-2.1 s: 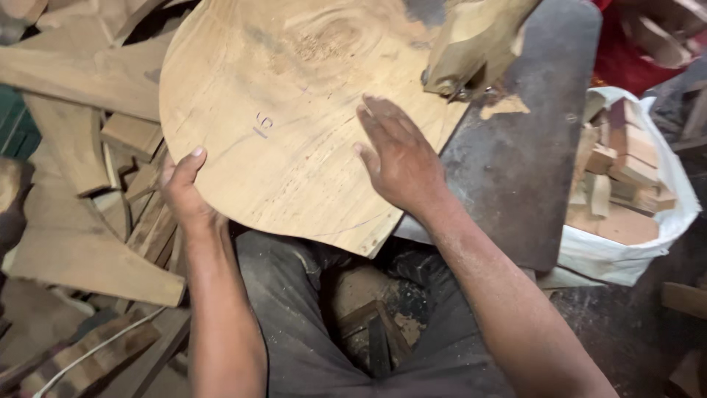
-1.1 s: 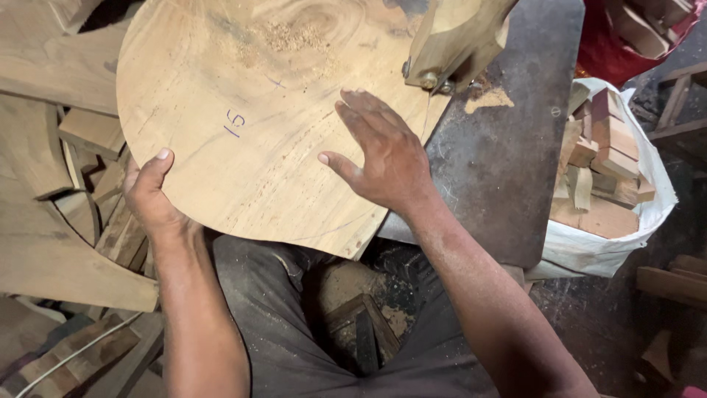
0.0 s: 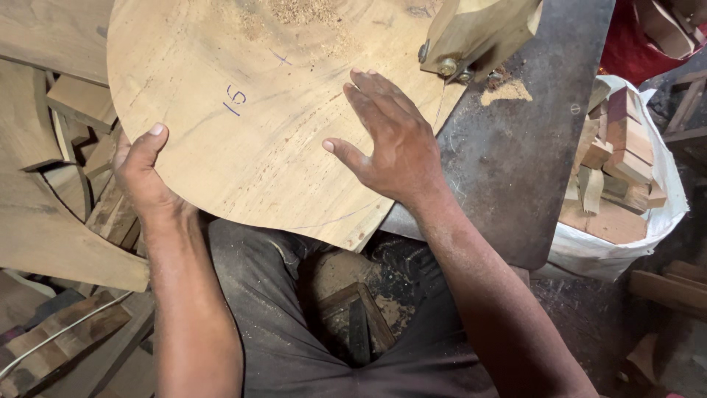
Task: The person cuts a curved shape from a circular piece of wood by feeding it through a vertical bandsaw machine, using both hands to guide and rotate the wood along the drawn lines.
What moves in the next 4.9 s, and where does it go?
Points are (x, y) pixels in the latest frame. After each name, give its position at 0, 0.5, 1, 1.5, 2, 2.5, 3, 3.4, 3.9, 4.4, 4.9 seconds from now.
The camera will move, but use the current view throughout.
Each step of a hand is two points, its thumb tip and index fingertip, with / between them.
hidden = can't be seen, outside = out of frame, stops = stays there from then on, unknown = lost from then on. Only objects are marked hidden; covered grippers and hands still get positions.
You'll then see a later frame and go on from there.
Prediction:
left hand: (159, 132)/(153, 96) (158, 132)/(155, 95) (159, 131)/(154, 95) (160, 133)/(155, 98) (162, 132)/(155, 95) (162, 133)/(155, 97) (162, 133)/(156, 97) (163, 133)/(156, 94) (163, 114)/(172, 97) (183, 109)/(172, 92) (168, 105)/(166, 94)
right hand: (326, 142)/(352, 91) (327, 143)/(352, 90) (328, 143)/(353, 91) (328, 144)/(353, 91) (330, 145)/(353, 92) (330, 145)/(353, 91) (331, 144)/(353, 92) (331, 142)/(353, 88) (328, 141)/(349, 84) (339, 128)/(358, 83) (351, 125)/(365, 93)

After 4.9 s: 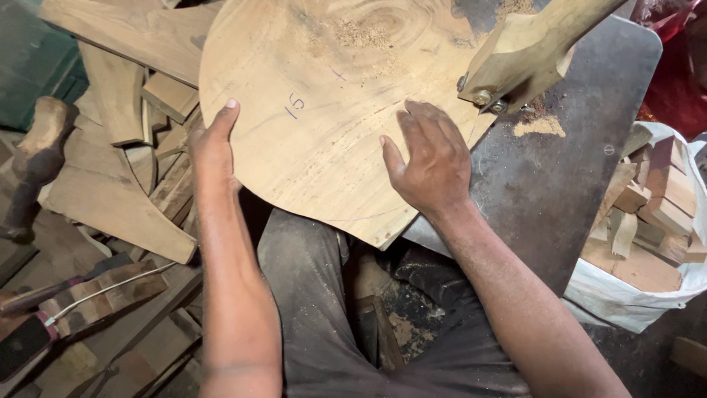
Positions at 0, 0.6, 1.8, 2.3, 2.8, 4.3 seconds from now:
left hand: (233, 104)/(232, 95) (232, 118)/(228, 109) (230, 121)/(225, 112) (230, 119)/(225, 112) (231, 119)/(225, 115) (312, 58)/(281, 27)
right hand: (386, 140)/(402, 113) (368, 156)/(383, 120) (363, 163)/(383, 121) (363, 162)/(383, 119) (366, 161)/(384, 119) (363, 158)/(381, 112)

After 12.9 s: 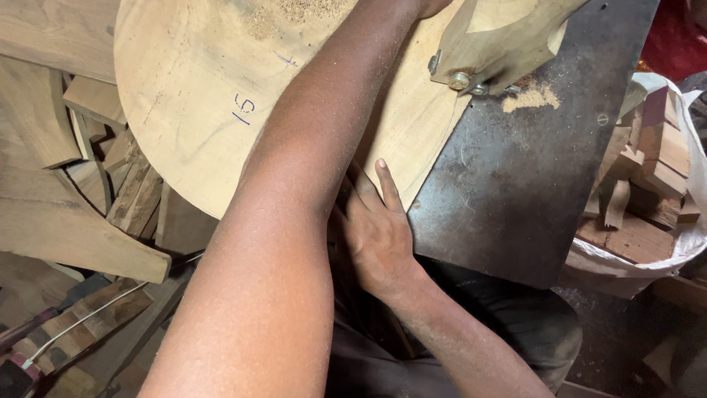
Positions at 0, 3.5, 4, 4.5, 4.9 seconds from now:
round wooden board marked 15: (285, 80) (285, 76) (287, 78) (294, 80) (299, 70)
right hand: (337, 219)/(327, 188) (365, 256)/(351, 221) (364, 160)/(355, 125) (329, 152)/(348, 88) (337, 140)/(353, 83)

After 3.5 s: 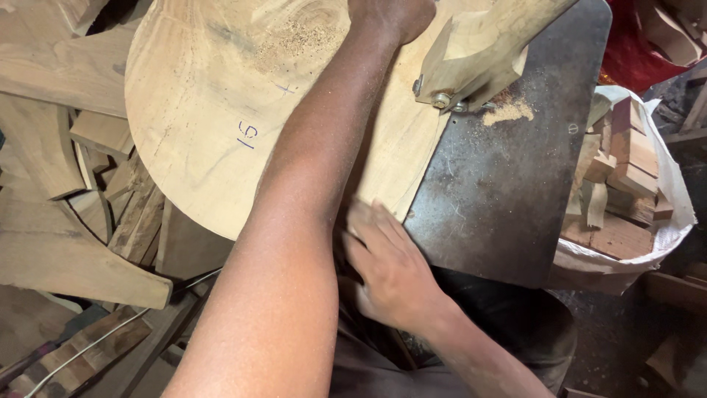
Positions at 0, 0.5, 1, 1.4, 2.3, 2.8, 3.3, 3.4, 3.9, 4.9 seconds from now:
right hand: (365, 266)/(350, 233) (360, 176)/(349, 143) (326, 170)/(341, 110) (333, 158)/(346, 105) (333, 166)/(343, 105) stops

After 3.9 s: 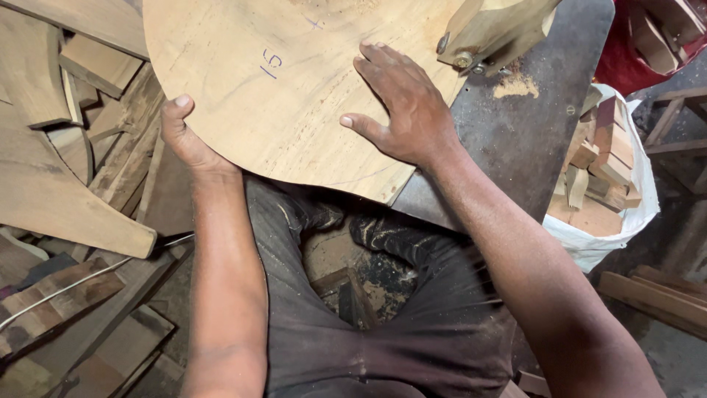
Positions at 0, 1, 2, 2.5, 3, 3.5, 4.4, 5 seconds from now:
left hand: (184, 103)/(196, 52) (186, 103)/(196, 51) (184, 101)/(197, 51) (185, 101)/(197, 51) (184, 105)/(195, 52) (181, 108)/(188, 53) (182, 114)/(190, 58) (188, 117)/(190, 62)

